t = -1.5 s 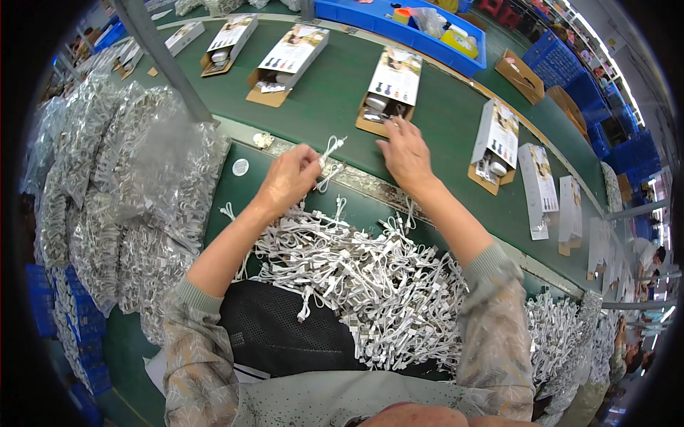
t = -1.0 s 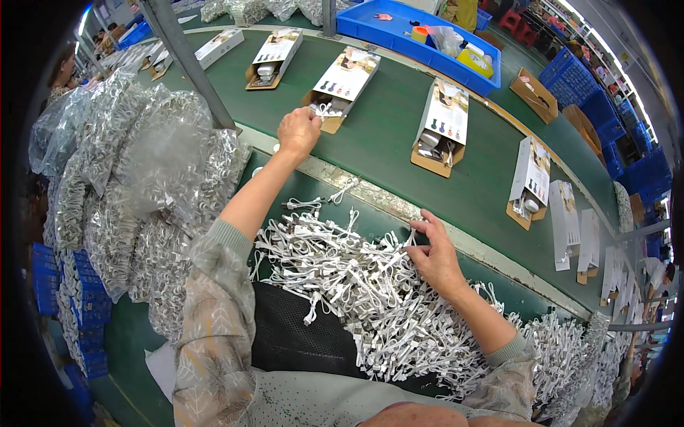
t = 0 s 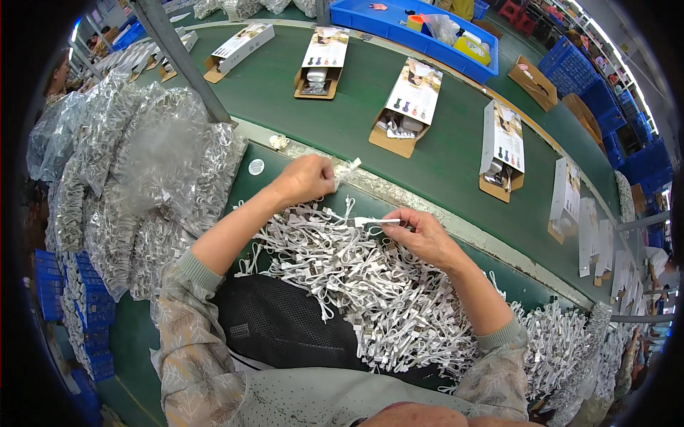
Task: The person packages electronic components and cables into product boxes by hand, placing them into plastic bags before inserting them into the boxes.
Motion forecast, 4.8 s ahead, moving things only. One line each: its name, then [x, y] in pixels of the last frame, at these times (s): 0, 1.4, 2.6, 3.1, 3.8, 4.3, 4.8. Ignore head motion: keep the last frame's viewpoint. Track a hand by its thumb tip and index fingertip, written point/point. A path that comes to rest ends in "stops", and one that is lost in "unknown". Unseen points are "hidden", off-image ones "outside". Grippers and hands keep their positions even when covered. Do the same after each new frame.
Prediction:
white bundled USB cable: [346, 171] [363, 234] [324, 166] [315, 165] [327, 96] [369, 109] [369, 109]
white bundled USB cable: [374, 222] [372, 271] [366, 116] [384, 107] [517, 174] stops
white bundled USB cable: hidden hidden hidden hidden [337, 196] [340, 193] [325, 153]
left hand: [330, 183]/[324, 181] [358, 241]/[364, 220] [326, 172]/[321, 181] [322, 167]/[322, 166] [332, 111]/[336, 96] [336, 202]/[334, 190] [321, 156]/[319, 160]
right hand: [384, 230]/[383, 232] [382, 241]/[376, 228] [371, 125]/[375, 127] [385, 126]/[389, 121] [428, 212]/[437, 221] stops

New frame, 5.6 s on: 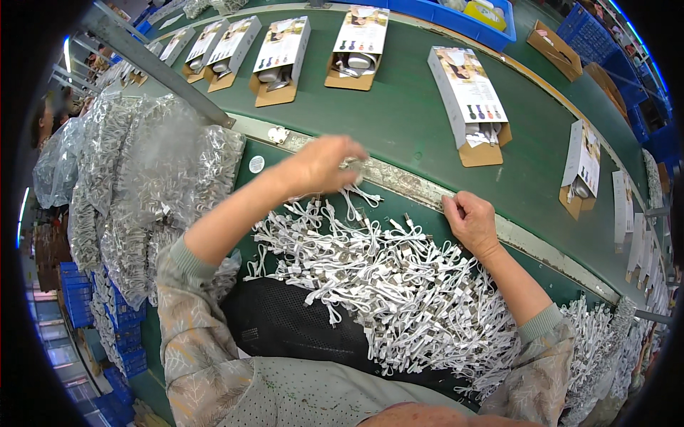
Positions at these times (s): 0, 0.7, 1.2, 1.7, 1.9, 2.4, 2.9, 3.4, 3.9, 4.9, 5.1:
white bundled USB cable: [363, 194] [332, 91] [374, 106] [374, 106] [374, 106] [374, 106] [374, 106] hidden hidden hidden hidden
white bundled USB cable: hidden hidden [342, 192] [325, 82] [344, 86] [344, 86] [344, 86] [344, 86] hidden hidden hidden
white bundled USB cable: hidden hidden hidden hidden hidden [379, 170] [382, 173] [401, 190] [445, 120] hidden hidden
white bundled USB cable: hidden hidden hidden hidden hidden [348, 171] [340, 159] [349, 162] [350, 167] [308, 158] [312, 157]
white bundled USB cable: hidden hidden hidden hidden hidden hidden hidden hidden hidden [376, 176] [402, 128]
left hand: [353, 172]/[359, 156] [335, 104]/[330, 96] [328, 194]/[322, 190] [329, 87]/[324, 82] [386, 167]/[394, 143] [336, 186]/[336, 170] [337, 164]/[333, 162] [338, 169]/[332, 165] [328, 174]/[330, 167] [300, 166]/[297, 163] [301, 163]/[299, 165]
right hand: [447, 201]/[458, 212] [447, 200]/[457, 211] [447, 200]/[457, 211] [448, 202]/[459, 212] [450, 202]/[460, 212] [447, 201]/[458, 212] [442, 192]/[449, 196] [419, 192]/[425, 196] [436, 122]/[438, 138] [396, 180]/[395, 169] [417, 147]/[415, 150]

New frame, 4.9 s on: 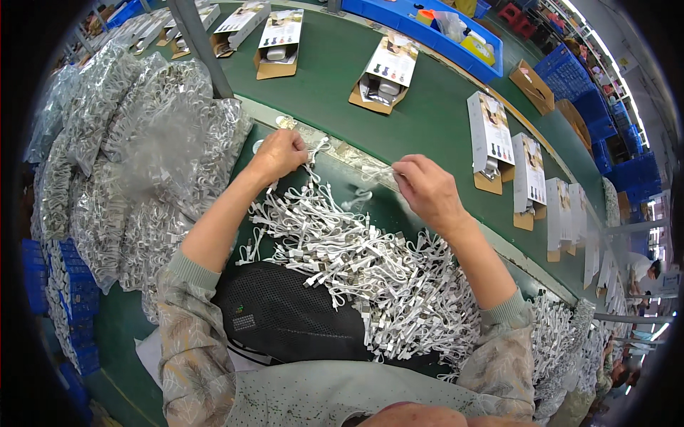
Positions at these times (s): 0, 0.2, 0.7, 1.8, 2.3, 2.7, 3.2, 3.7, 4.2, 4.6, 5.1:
white bundled USB cable: [317, 148] [323, 147] [333, 128] [362, 174] [354, 85] [385, 98] [385, 98] [385, 98] [385, 98] hidden hidden
white bundled USB cable: [376, 173] [401, 136] [418, 114] [491, 162] hidden hidden hidden hidden hidden hidden hidden
white bundled USB cable: hidden hidden hidden hidden [339, 211] [376, 185] [400, 177] [391, 111] [425, 124] stops
white bundled USB cable: hidden hidden hidden hidden hidden [370, 208] [364, 209] [347, 155] [326, 82] [364, 82] [364, 82]
white bundled USB cable: hidden hidden hidden hidden hidden hidden [381, 180] [385, 183] [384, 185] [389, 177] [292, 127]
left hand: [302, 157]/[299, 154] [305, 154]/[301, 156] [313, 142]/[309, 143] [345, 170]/[342, 168] [349, 88]/[347, 90] [357, 145]/[362, 135] [343, 208]/[350, 198] [332, 163]/[330, 164] [318, 91]/[314, 94] [360, 108]/[362, 91] [281, 126]/[274, 127]
right hand: [395, 177]/[396, 168] [414, 152]/[411, 155] [416, 115]/[410, 127] [388, 180]/[392, 173] [338, 232]/[333, 203] [383, 198]/[383, 186] [408, 179]/[404, 175] [394, 118]/[386, 120] [395, 197]/[401, 188] [400, 188]/[402, 187] [325, 163]/[306, 143]

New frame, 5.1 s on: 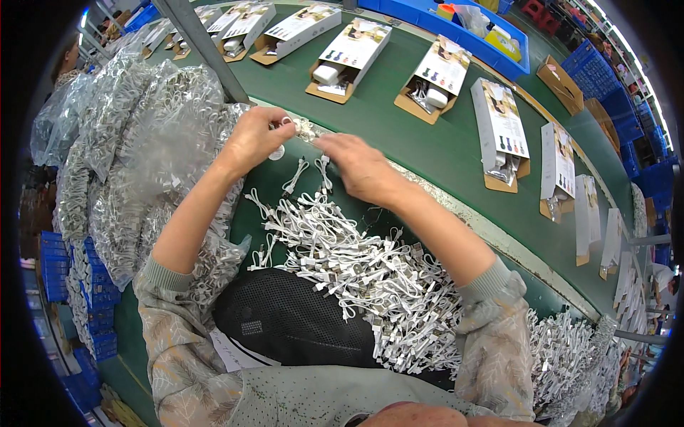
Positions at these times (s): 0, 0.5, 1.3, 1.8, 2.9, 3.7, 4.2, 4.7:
white bundled USB cable: [302, 129] [367, 100] [452, 141] [452, 141] [452, 141] hidden hidden hidden
white bundled USB cable: [295, 176] [339, 192] [416, 184] [401, 127] [471, 130] hidden hidden hidden
white bundled USB cable: [323, 173] [351, 193] [437, 190] [419, 135] [427, 108] [489, 143] [489, 143] hidden
white bundled USB cable: hidden hidden hidden [334, 187] [348, 164] [407, 95] stops
left hand: [293, 127]/[287, 129] [364, 101]/[364, 106] [346, 180]/[344, 177] [325, 181]/[336, 166] [334, 170]/[328, 170] [380, 156]/[384, 139] [374, 194]/[372, 190] [367, 195]/[367, 189]
right hand: [341, 166]/[320, 145] [359, 200]/[358, 194] [431, 203]/[430, 210] [405, 139]/[402, 142] [431, 103]/[420, 113] [397, 205]/[400, 199] [405, 204]/[403, 198] [392, 196]/[399, 192]

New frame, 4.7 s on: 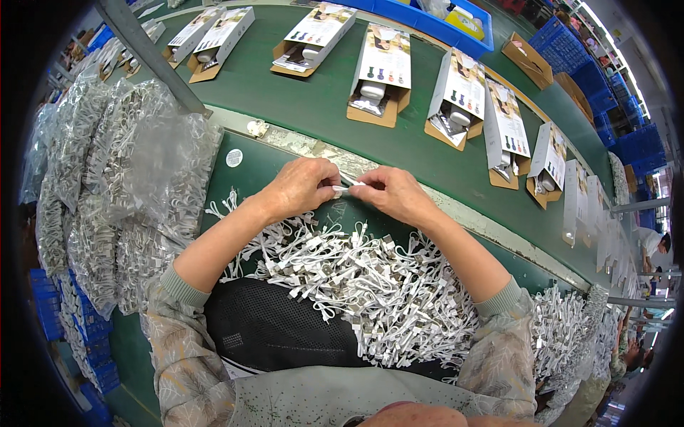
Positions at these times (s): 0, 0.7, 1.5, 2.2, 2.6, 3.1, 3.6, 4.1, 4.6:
white bundled USB cable: [354, 181] [450, 130] [501, 168] hidden hidden hidden hidden hidden hidden
white bundled USB cable: [340, 189] [343, 75] [419, 96] [419, 96] hidden hidden hidden hidden hidden
white bundled USB cable: hidden hidden [417, 235] [416, 164] [403, 111] [443, 129] [443, 129] [443, 129] hidden
white bundled USB cable: hidden hidden [372, 246] [344, 173] [335, 186] [333, 86] [397, 101] hidden hidden
white bundled USB cable: hidden hidden hidden hidden hidden [395, 240] [420, 189] [430, 179] [350, 113]
white bundled USB cable: hidden hidden hidden hidden hidden hidden [427, 206] [417, 196] [314, 138]
left hand: [331, 192]/[330, 185] [333, 89]/[328, 92] [361, 252]/[361, 238] [335, 176]/[333, 188] [326, 177]/[326, 177] [327, 89]/[323, 89] [406, 110]/[404, 93] [382, 184]/[381, 181] [294, 152]/[293, 154]
right hand: [357, 190]/[364, 184] [448, 136]/[456, 134] [428, 238]/[426, 233] [437, 180]/[430, 181] [412, 115]/[407, 124] [388, 243]/[393, 233] [414, 205]/[411, 208] [421, 185]/[416, 189] [355, 110]/[347, 118]

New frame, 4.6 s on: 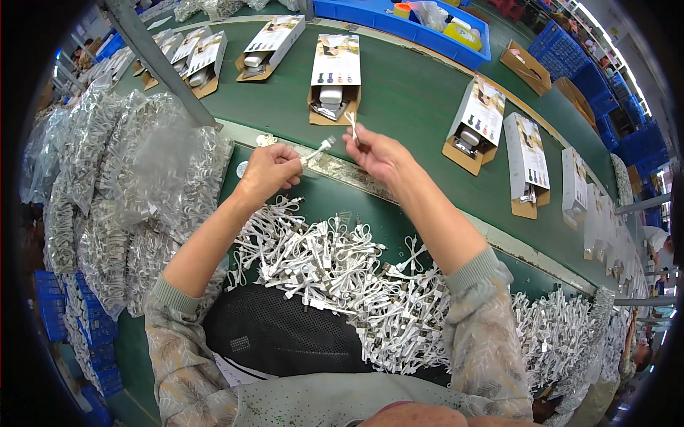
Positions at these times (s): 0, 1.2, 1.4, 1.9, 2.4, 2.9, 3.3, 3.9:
white bundled USB cable: [353, 126] [449, 140] [449, 140] hidden hidden hidden hidden hidden
white bundled USB cable: [318, 149] [349, 91] [349, 91] [349, 91] hidden hidden hidden hidden
white bundled USB cable: hidden [389, 233] [406, 220] [398, 218] [365, 123] [403, 129] stops
white bundled USB cable: hidden hidden [362, 226] [358, 205] [350, 188] [357, 178] [393, 130] [415, 118]
left hand: [300, 164]/[300, 166] [359, 156]/[362, 134] [353, 228]/[370, 208] [331, 204]/[325, 217] [324, 192]/[319, 206] [331, 187]/[329, 193] [323, 185]/[320, 192] [323, 168]/[318, 177]
right hand: [358, 123]/[351, 131] [388, 246]/[393, 236] [399, 229]/[397, 224] [413, 209]/[408, 214] [379, 130]/[373, 121] [376, 177]/[373, 176] [405, 142]/[408, 148] [410, 126]/[415, 122]

